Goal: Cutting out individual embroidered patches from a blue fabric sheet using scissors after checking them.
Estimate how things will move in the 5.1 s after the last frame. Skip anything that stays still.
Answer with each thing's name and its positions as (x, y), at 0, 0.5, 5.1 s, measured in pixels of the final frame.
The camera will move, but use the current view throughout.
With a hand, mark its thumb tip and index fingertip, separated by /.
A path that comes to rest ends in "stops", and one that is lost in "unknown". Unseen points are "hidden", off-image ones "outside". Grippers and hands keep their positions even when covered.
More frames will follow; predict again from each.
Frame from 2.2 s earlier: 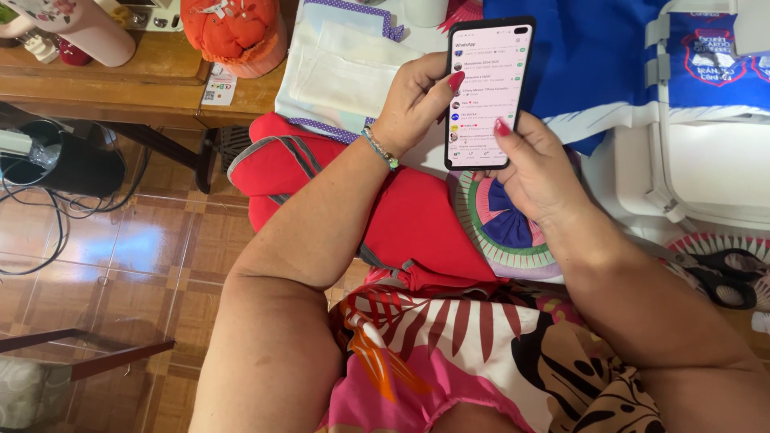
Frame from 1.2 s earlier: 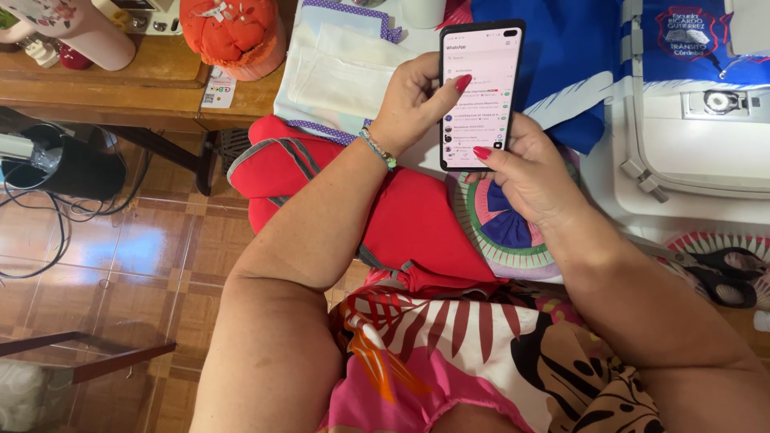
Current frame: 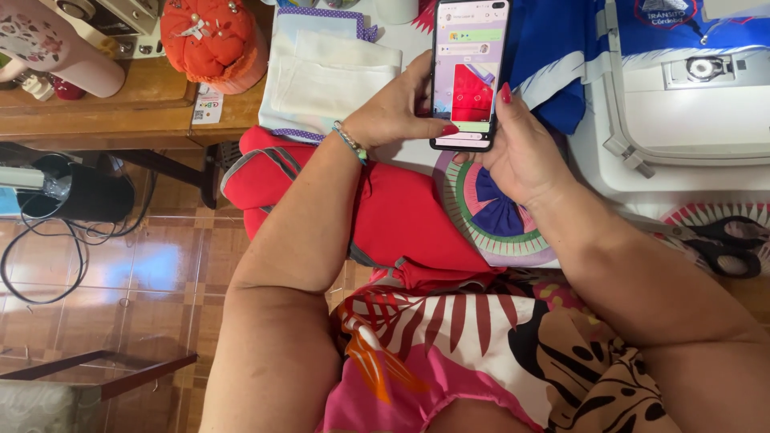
black smartphone: (468, 75) (461, 78) (355, 86)
red cloth with grey trim: (373, 210) (373, 210) (118, 118)
left hand: (454, 126)/(460, 56) (433, 64)/(441, 86) (49, 68)/(34, 55)

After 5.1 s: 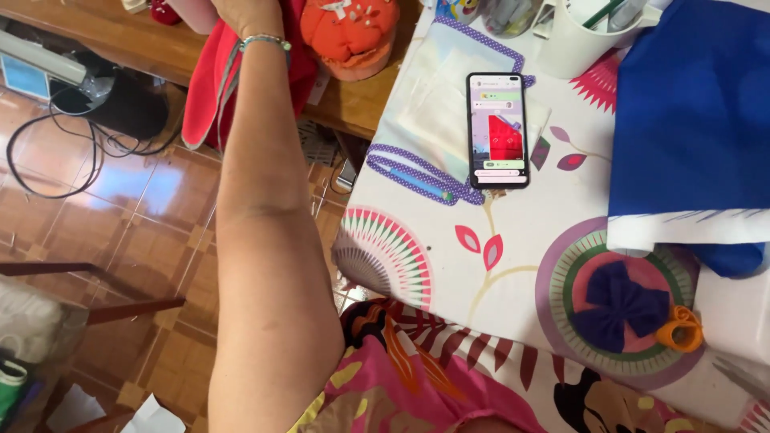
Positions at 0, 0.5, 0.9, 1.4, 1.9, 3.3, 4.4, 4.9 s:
red cloth with grey trim: (223, 72) (280, 70) (259, 100) stops
blue fabric bow: (621, 307) (621, 307) (621, 307) (642, 326) hidden (609, 353) outside (767, 412)
orange ribbon roll: (681, 328) (681, 328) (681, 328) (681, 328) (671, 341) outside outside outside
black-handled scissors: (746, 379) (746, 379) (746, 379) (736, 381) outside outside stops
left hand: (180, 4)/outside outside (486, 229)/(495, 223) (673, 396)/(701, 333) (658, 361)/(690, 327) (633, 385)/(671, 348) outside (757, 334)/(718, 264)

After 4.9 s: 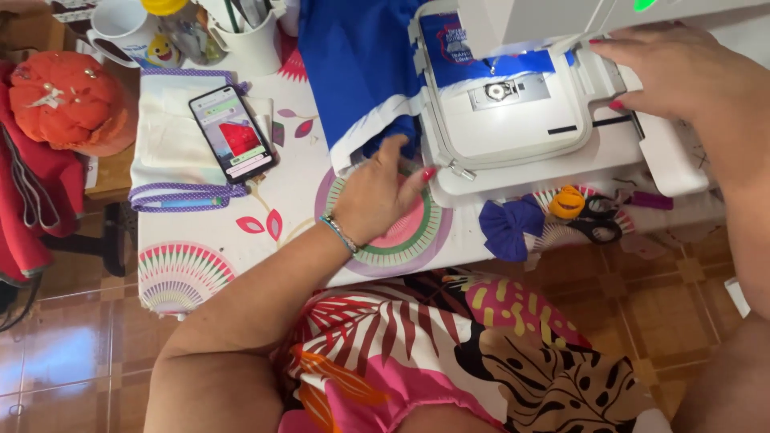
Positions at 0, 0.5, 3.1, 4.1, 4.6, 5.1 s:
blue fabric with embroidered patches: (367, 66) (367, 66) (396, 101) (377, 196) (309, 205) (54, 292)
outer embroidery hoop with bracket: (503, 87) (486, 83) (421, 169) (369, 227) (412, 200) (352, 277)
inner embroidery hoop ring: (503, 84) (486, 79) (421, 167) (369, 223) (411, 196) (351, 271)
grey hoop clip: (416, 30) (416, 30) (363, 91) hidden hidden hidden
grey hoop clip: (420, 60) (420, 60) (366, 122) hidden hidden hidden
grey hoop clip: hidden hidden (507, 139) (545, 118) hidden hidden
left hand: (430, 172)/(403, 142) (414, 90)/(421, 125) (346, 155)/(357, 179) (335, 222)/(298, 141) outside (54, 371)/outside
right hand: (619, 103)/(594, 42) (612, 94)/(595, 57) (575, 174)/(555, 200) (526, 225)/(542, 196) (624, 189)/(592, 135) (575, 187)/(543, 160)

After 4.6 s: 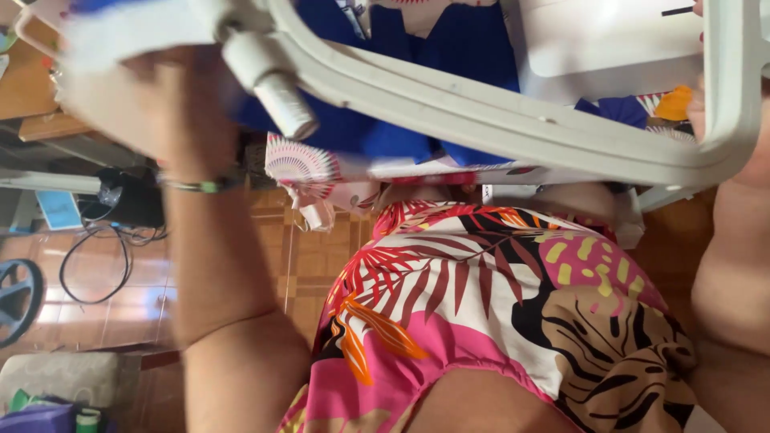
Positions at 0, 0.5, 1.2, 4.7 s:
blue fabric with embroidered patches: (409, 72) (232, 86) (356, 102) (372, 82)
outer embroidery hoop with bracket: (505, 48) (446, 68) (437, 150) (432, 143)
inner embroidery hoop ring: (505, 46) (445, 66) (438, 148) (433, 144)
grey hoop clip: hidden hidden (362, 134) (362, 114)
left hand: (144, 11)/(111, 7) (223, 151)/(189, 151) (253, 195)/(248, 184) unknown
right hand: (756, 51)/(722, 4) (687, 18)/(653, 3) (523, 133)/(504, 125) (501, 125)/(492, 109)

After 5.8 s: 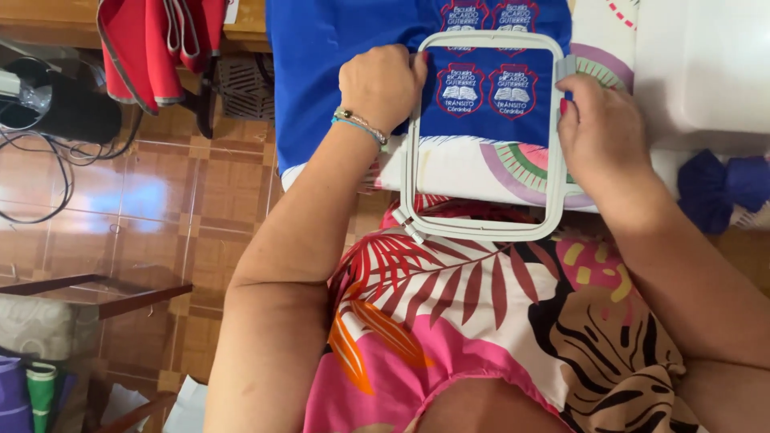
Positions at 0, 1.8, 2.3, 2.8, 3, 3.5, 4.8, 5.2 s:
blue fabric with embroidered patches: (403, 66) (401, 50) stops
inner embroidery hoop ring: (485, 135) (482, 142) (482, 142) (482, 142) (482, 142) (479, 141) (579, 164) (584, 214)
left hand: (422, 55)/(400, 78) (557, 191)/(536, 163) (476, 140)/(464, 79) (454, 131)/(454, 92) (435, 120)/(441, 82) (422, 113)/(430, 69) (415, 114)/(407, 84) (597, 80)/(603, 57)
right hand: (574, 108)/(565, 84) (548, 133)/(522, 155) unknown

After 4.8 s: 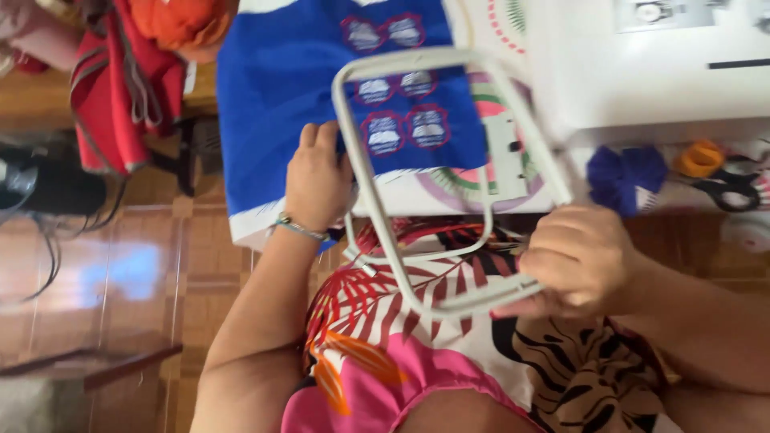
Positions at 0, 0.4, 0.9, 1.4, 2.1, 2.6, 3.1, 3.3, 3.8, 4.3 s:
inner embroidery hoop ring: (455, 180) (464, 222) (550, 217) (475, 2) outside hidden hidden hidden hidden hidden
left hand: (347, 153)/(336, 129) (490, 107)/(491, 88) (692, 79)/(717, 23) (382, 154)/(367, 105) (372, 166)/(354, 119) (374, 161)/(355, 113) (371, 158)/(357, 111) (376, 169)/(360, 120) (392, 202)/(387, 131) (546, 256)/(592, 221)
right hand: (497, 311)/(542, 277) (570, 347)/(575, 313) (623, 341)/(639, 315) (476, 136)/(541, 126) outside unknown

